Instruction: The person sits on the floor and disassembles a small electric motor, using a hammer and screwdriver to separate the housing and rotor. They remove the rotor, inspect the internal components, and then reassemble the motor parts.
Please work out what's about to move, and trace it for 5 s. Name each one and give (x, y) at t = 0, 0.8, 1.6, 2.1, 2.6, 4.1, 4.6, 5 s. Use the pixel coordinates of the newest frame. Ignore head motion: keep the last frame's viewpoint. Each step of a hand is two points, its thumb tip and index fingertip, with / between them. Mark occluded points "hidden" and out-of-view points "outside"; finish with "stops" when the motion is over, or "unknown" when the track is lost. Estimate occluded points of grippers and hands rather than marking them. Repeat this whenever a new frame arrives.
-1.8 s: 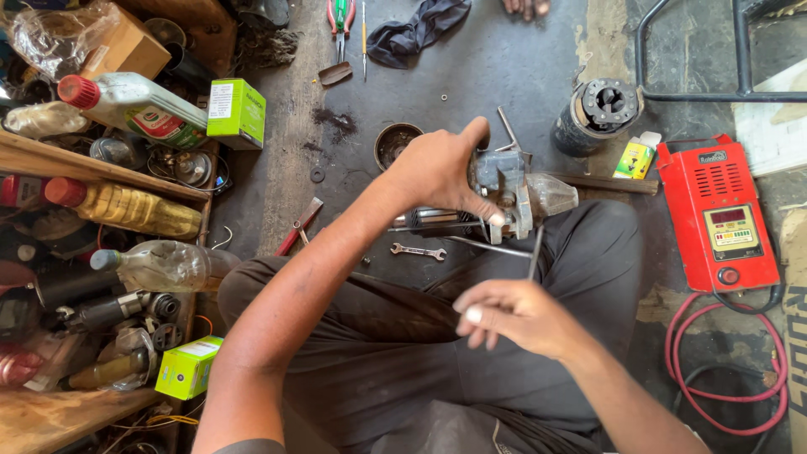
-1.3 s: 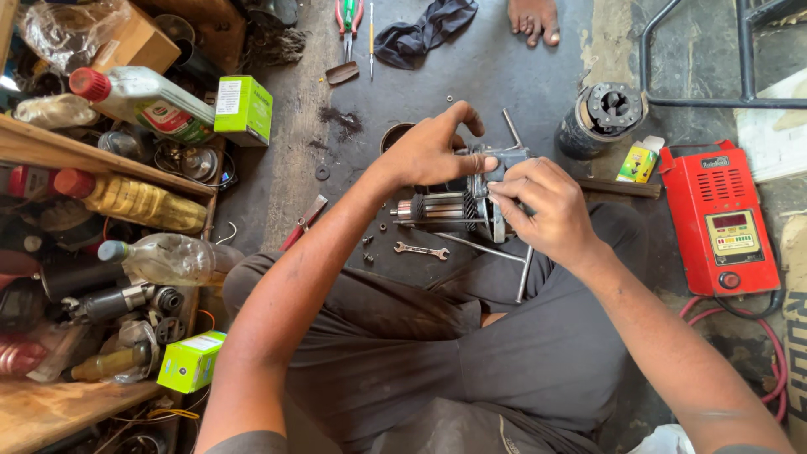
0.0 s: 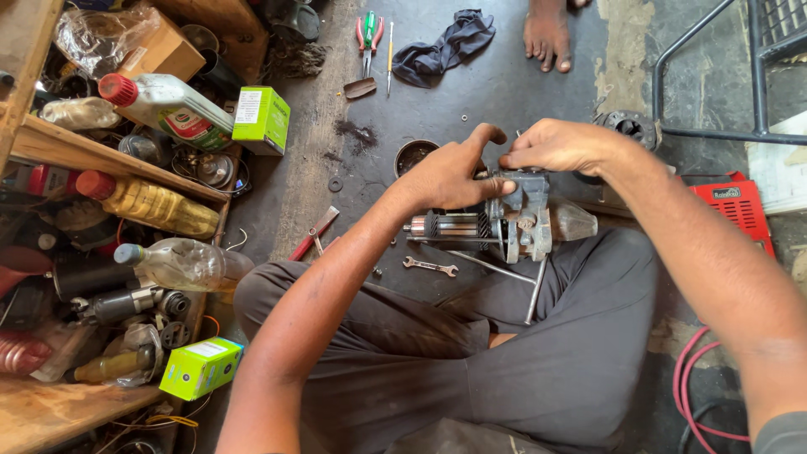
starter motor assembly with exposed rotor: (507, 221) (507, 222) (499, 234) (486, 230) (506, 230) (533, 211) (521, 215) (507, 228)
black solenoid with yellow label: hidden hidden hidden (455, 195) (512, 193) (590, 149) hidden hidden
green gasket: hidden hidden hidden hidden hidden (595, 242) (590, 242) (578, 234)
small metal coil spring: hidden hidden hidden hidden hidden (599, 234) (594, 235) (578, 232)
left hand: (512, 191)/(497, 135) (512, 193)/(494, 136) (502, 191)/(491, 127) (353, 191)/(370, 174) (421, 169)/(433, 175) (557, 172)/(536, 162) (475, 190)/(493, 152) (458, 187)/(490, 203)
right hand: (508, 162)/(513, 174) (511, 163)/(512, 173) (482, 238)/(493, 168) (478, 219)/(479, 179) (519, 229)/(531, 174) (578, 179)/(605, 161) (640, 207)/(615, 200) (587, 196)/(566, 196)

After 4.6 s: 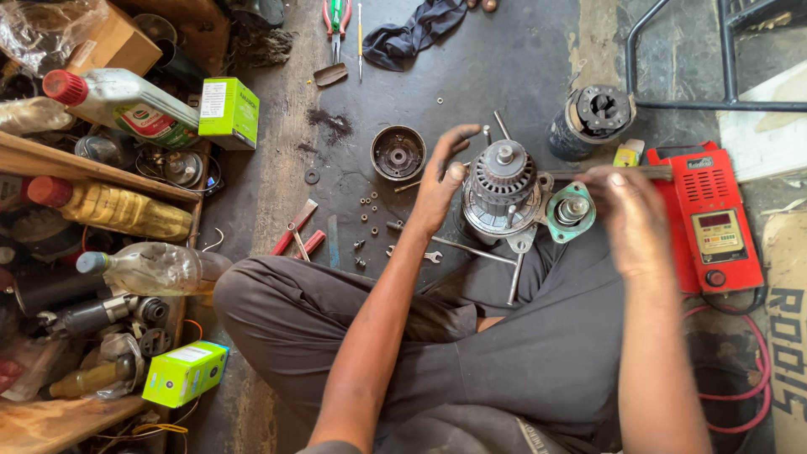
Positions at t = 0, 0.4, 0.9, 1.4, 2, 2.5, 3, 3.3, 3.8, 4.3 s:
starter motor assembly with exposed rotor: (504, 192) (490, 206) (472, 196) (484, 188) (467, 194) (466, 193) (467, 193) (469, 193) (465, 193) (482, 186)
green gasket: (570, 214) (557, 208) (533, 196) (542, 200) (528, 197) (529, 197) (528, 198) (535, 195) (532, 202) (546, 199)
small metal coil spring: (574, 208) (557, 206) (538, 192) (550, 192) (540, 192) (541, 191) (544, 187) (547, 188) (537, 198) (551, 194)
left hand: (459, 169)/(472, 129) (439, 168)/(471, 182) (430, 152)/(448, 165) (446, 132)/(457, 163) (418, 154)/(459, 161) (421, 155)/(453, 165) (493, 205)/(427, 137) (493, 214)/(426, 141) (493, 216)/(431, 137) (508, 215)/(445, 133)
right hand: (617, 177)/(592, 172) (564, 170)/(544, 171) (548, 170)/(521, 171) (562, 175)/(541, 165) (533, 204)/(543, 180) (513, 204)/(537, 181) (519, 204)/(528, 184) (523, 204)/(532, 184) (524, 203)/(535, 183) (549, 223)/(561, 162)

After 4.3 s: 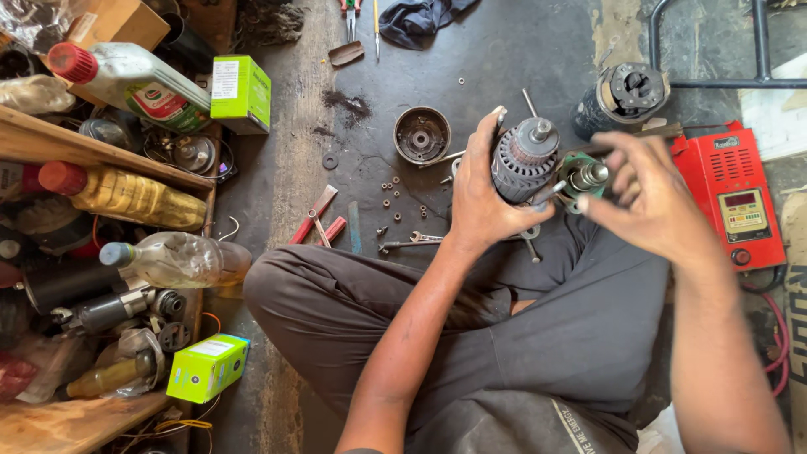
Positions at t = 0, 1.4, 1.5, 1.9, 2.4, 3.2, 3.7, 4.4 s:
starter motor assembly with exposed rotor: (526, 168) (522, 169) (522, 167) (527, 166) (528, 166) (509, 180) (503, 198) (531, 184)
small metal coil spring: (590, 177) (569, 191) (572, 187) (576, 183) (582, 178) (580, 180) (575, 196) (586, 201)
left hand: (550, 197)/(492, 110) (549, 205)/(498, 113) (550, 206)/(500, 113) (553, 201)/(502, 111) (549, 197)/(500, 112) (518, 222)/(510, 140) (504, 241)/(505, 150) (533, 229)/(528, 141)
right hand: (585, 205)/(600, 143) (548, 207)/(550, 174) (547, 211)/(550, 178) (553, 203)/(555, 175) (600, 113)/(606, 85) (549, 226)/(580, 154) (551, 219)/(564, 178) (573, 211)/(595, 194)

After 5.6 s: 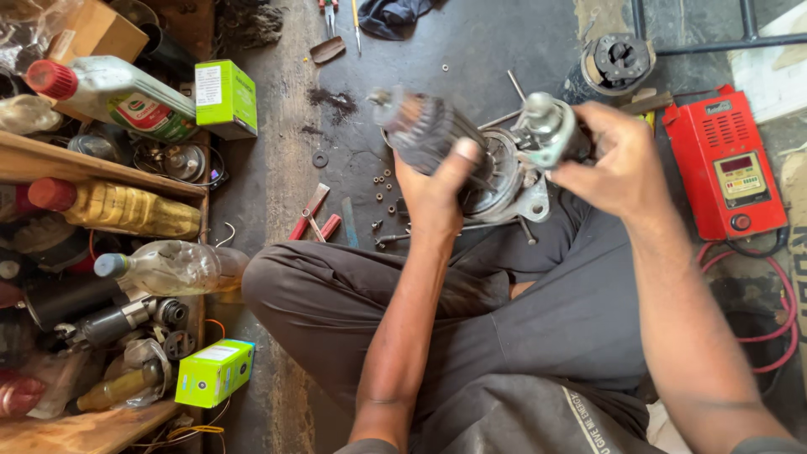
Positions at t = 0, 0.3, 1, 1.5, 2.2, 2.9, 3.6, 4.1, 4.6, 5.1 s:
starter motor assembly with exposed rotor: (485, 158) (486, 163) (462, 179) (467, 183) (471, 183) (476, 186) (474, 177) (482, 177) (493, 176) (475, 181)
small metal coil spring: (541, 116) (496, 109) (436, 166) (438, 186) (440, 211) (473, 194) (478, 137) (482, 129) (478, 134) (361, 148)
left hand: (465, 150)/(432, 115) (437, 149)/(435, 134) (425, 204)/(431, 185) (430, 206)/(438, 191) (422, 194)/(436, 186) (440, 199)/(441, 182) (441, 183)/(434, 175) (438, 197)/(414, 204) (492, 152)/(490, 112) (369, 147)/(354, 131)
right hand: (548, 171)/(551, 127) (536, 151)/(530, 108) (498, 188)/(521, 121) (496, 219)/(528, 132) (498, 217)/(519, 144) (529, 208)/(505, 159) (535, 175)/(508, 126) (534, 168)/(521, 146) (530, 168)/(516, 147) (529, 170)/(512, 145)

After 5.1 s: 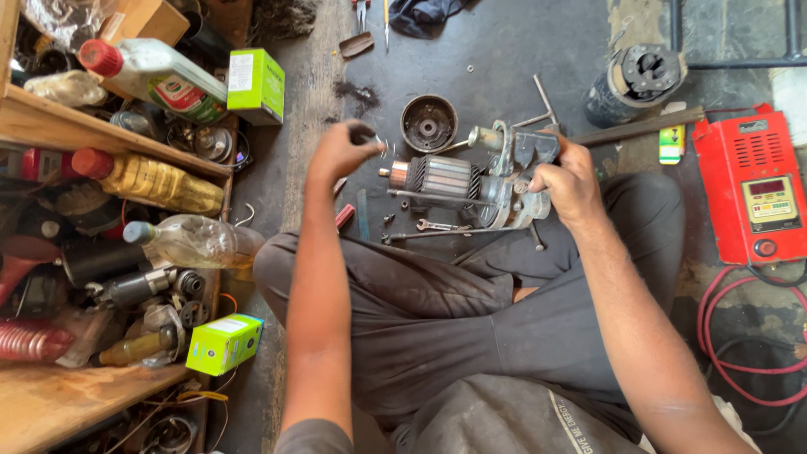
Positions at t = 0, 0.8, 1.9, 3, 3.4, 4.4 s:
small metal coil spring: (380, 146) (385, 226) stops
red-handled screwdriver: (343, 217) (343, 217) (343, 217) (343, 217) (351, 217) (269, 145)
left hand: (387, 146)/(374, 130) (442, 161)/(449, 138) (396, 170)/(401, 171) (398, 165)/(401, 168) (348, 216)/(338, 204) (248, 128)/(245, 135)
right hand: (540, 179)/(524, 153) (505, 136)/(508, 149) (512, 127)/(518, 153) (509, 128)/(521, 161) (512, 125)/(522, 148) (513, 125)/(516, 142)

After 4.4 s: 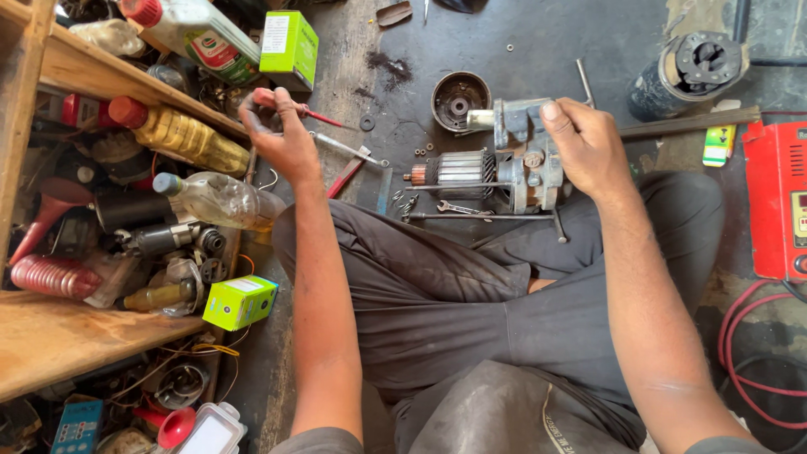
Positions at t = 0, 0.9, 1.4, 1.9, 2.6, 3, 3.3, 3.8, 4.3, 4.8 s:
starter motor assembly with exposed rotor: (504, 166) (510, 167) (514, 164) (505, 122) stops
T-handle socket wrench: (482, 216) (482, 216) (482, 216) (461, 193) stops
red-handled screwdriver: (295, 108) hidden hidden (379, 186) stops
left hand: (277, 91)/(274, 98) (449, 179)/(444, 168) (445, 169)/(443, 165) (434, 130)/(430, 126) (425, 115)/(427, 132) stops
right hand: (547, 106)/(549, 126) (607, 132)/(628, 110) (501, 215)/(531, 186) (504, 182)/(537, 146) (524, 210)/(531, 189) (517, 211)/(519, 199) (513, 210)/(516, 199) (520, 195)/(527, 179) (519, 175)/(541, 135) (523, 177)/(540, 137)

